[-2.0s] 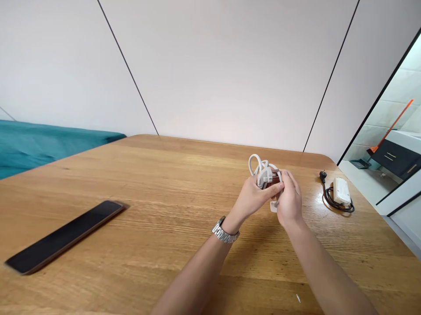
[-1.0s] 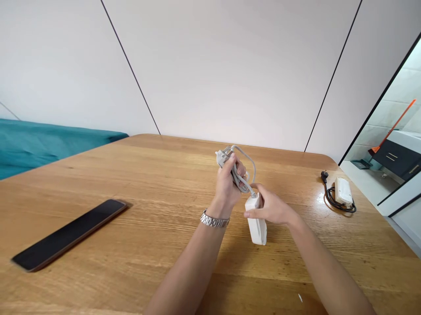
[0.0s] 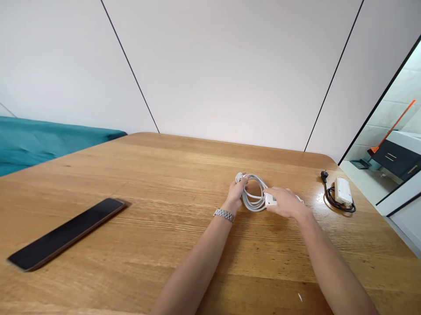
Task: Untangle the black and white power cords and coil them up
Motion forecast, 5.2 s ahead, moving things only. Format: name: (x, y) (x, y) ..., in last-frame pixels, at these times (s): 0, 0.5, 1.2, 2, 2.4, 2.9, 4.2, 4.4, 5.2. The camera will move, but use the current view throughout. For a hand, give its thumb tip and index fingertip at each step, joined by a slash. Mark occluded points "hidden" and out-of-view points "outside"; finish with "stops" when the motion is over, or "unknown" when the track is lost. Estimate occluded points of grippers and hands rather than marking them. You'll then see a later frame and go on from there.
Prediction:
white power strip with white cord: (271, 200) (287, 209) (278, 206) (279, 203) (291, 193) (276, 175) (277, 186) (281, 186) (299, 183)
left hand: (251, 175)/(247, 176) (247, 176)/(243, 178) (253, 178)/(246, 177) (245, 185)/(242, 187) (251, 190)/(250, 181) (251, 189)/(251, 183) (252, 185)/(251, 177) (251, 187)/(256, 178) (281, 207)/(281, 192)
right hand: (269, 207)/(262, 193) (276, 212)/(272, 200) (278, 215)/(268, 199) (278, 210)/(269, 206) (283, 205)/(273, 204) (271, 193)/(262, 197) (272, 195)/(266, 191) (255, 199)/(257, 193) (285, 206)/(281, 197)

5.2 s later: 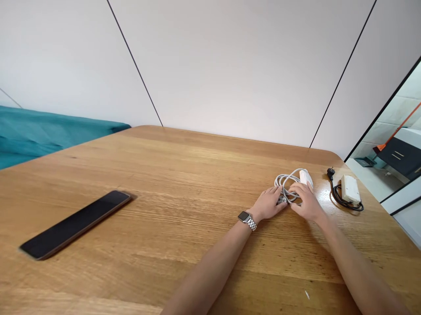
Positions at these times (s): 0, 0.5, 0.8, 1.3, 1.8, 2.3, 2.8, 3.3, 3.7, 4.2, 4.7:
white power strip with white cord: (305, 179) (315, 180) (328, 179) stops
left hand: (286, 204)/(286, 188) (283, 215)/(287, 194) (284, 213)/(286, 196) (284, 213)/(286, 196) (284, 211)/(285, 197) stops
right hand: (291, 203)/(286, 194) (288, 200)/(284, 192) (301, 191)/(301, 183) (290, 194)/(294, 204) (282, 202)/(293, 212) (282, 203)/(291, 212) (294, 193)/(296, 198) (292, 195)/(294, 200) (304, 188)/(306, 193) (306, 189)/(309, 186) (301, 191)/(305, 188)

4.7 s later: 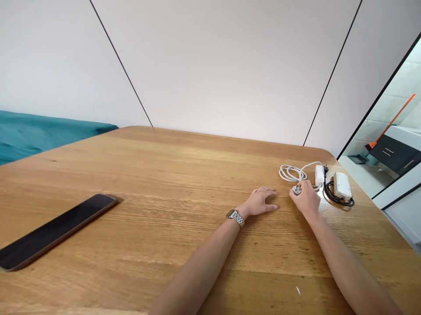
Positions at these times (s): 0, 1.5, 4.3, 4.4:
white power strip with white cord: (320, 175) (314, 168) hidden hidden
cream power strip with black cord: (342, 186) (347, 182) (341, 251) (345, 249)
left hand: (277, 208)/(279, 195) (263, 168)/(259, 182) unknown
right hand: (294, 189)/(297, 186) (323, 183)/(324, 181) (321, 176)/(324, 182) (324, 176)/(328, 182)

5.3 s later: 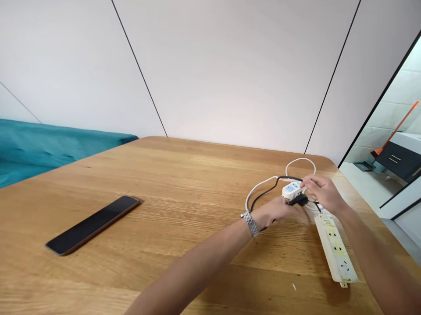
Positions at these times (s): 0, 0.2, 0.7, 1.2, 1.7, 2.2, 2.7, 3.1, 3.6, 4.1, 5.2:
white power strip with white cord: (293, 190) (296, 187) (289, 184) (282, 179) (283, 187) (288, 189) (287, 191) (296, 183) (297, 184) (292, 186) (259, 187)
cream power strip with black cord: (335, 249) (333, 252) (327, 259) (328, 237) (321, 224) (314, 237) (319, 242) (331, 235) (331, 238) (320, 237) (285, 200)
left hand: (305, 213)/(294, 213) (293, 181)/(293, 188) (293, 191)/(294, 202) (292, 215)/(295, 216) unknown
right hand: (304, 179)/(302, 189) (295, 196)/(294, 207) (293, 185)/(289, 193) (281, 186)/(283, 192) (283, 183)/(285, 195) (288, 183)/(286, 192) (309, 181)/(294, 191) (279, 191)/(282, 193) (279, 189)/(274, 186) (306, 246)/(304, 218) (283, 178)/(279, 179)

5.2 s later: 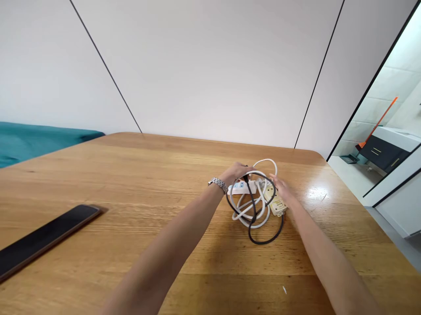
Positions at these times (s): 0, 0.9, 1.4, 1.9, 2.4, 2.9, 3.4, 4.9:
white power strip with white cord: (243, 187) (229, 187) (192, 175) (106, 171) stops
cream power strip with black cord: (274, 199) (261, 193) (228, 174) (152, 167) stops
left hand: (260, 171)/(252, 177) (267, 210)/(263, 180) (229, 186)/(224, 169) (192, 174)/(183, 169) (240, 202)/(231, 210) (233, 196)/(227, 187) stops
right hand: (272, 175)/(268, 176) (282, 188)/(274, 190) (277, 193)/(268, 194) (270, 193)/(265, 198) (281, 190)/(282, 194) (274, 195)/(282, 188) (274, 195)/(282, 188) (268, 197)/(273, 186)

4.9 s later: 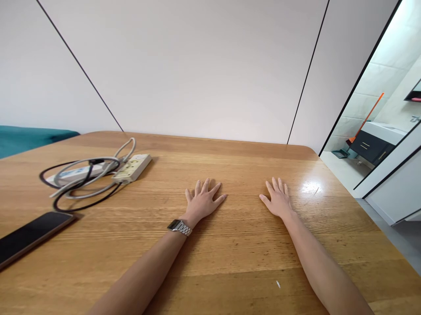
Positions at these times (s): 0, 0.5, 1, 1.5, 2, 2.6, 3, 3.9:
white power strip with white cord: (76, 173) (76, 173) (76, 173) (76, 173) (93, 179) (169, 195) (184, 195) (219, 214)
cream power strip with black cord: (133, 168) (133, 168) (133, 168) (137, 165) (212, 170) (271, 182) (253, 174) (251, 178)
left hand: (225, 194)/(220, 184) (221, 190)/(213, 177) (153, 176)/(128, 170) (147, 174)/(134, 171) (209, 179)/(209, 178) (200, 174)/(193, 165) (194, 183)/(193, 181) (221, 191)/(220, 193)
right hand: (261, 194)/(266, 182) (259, 195)/(264, 185) (259, 195)/(264, 186) (259, 194)/(264, 186) (261, 193)/(265, 185) (267, 186)/(272, 187) (260, 192)/(257, 184) (250, 196)/(257, 202)

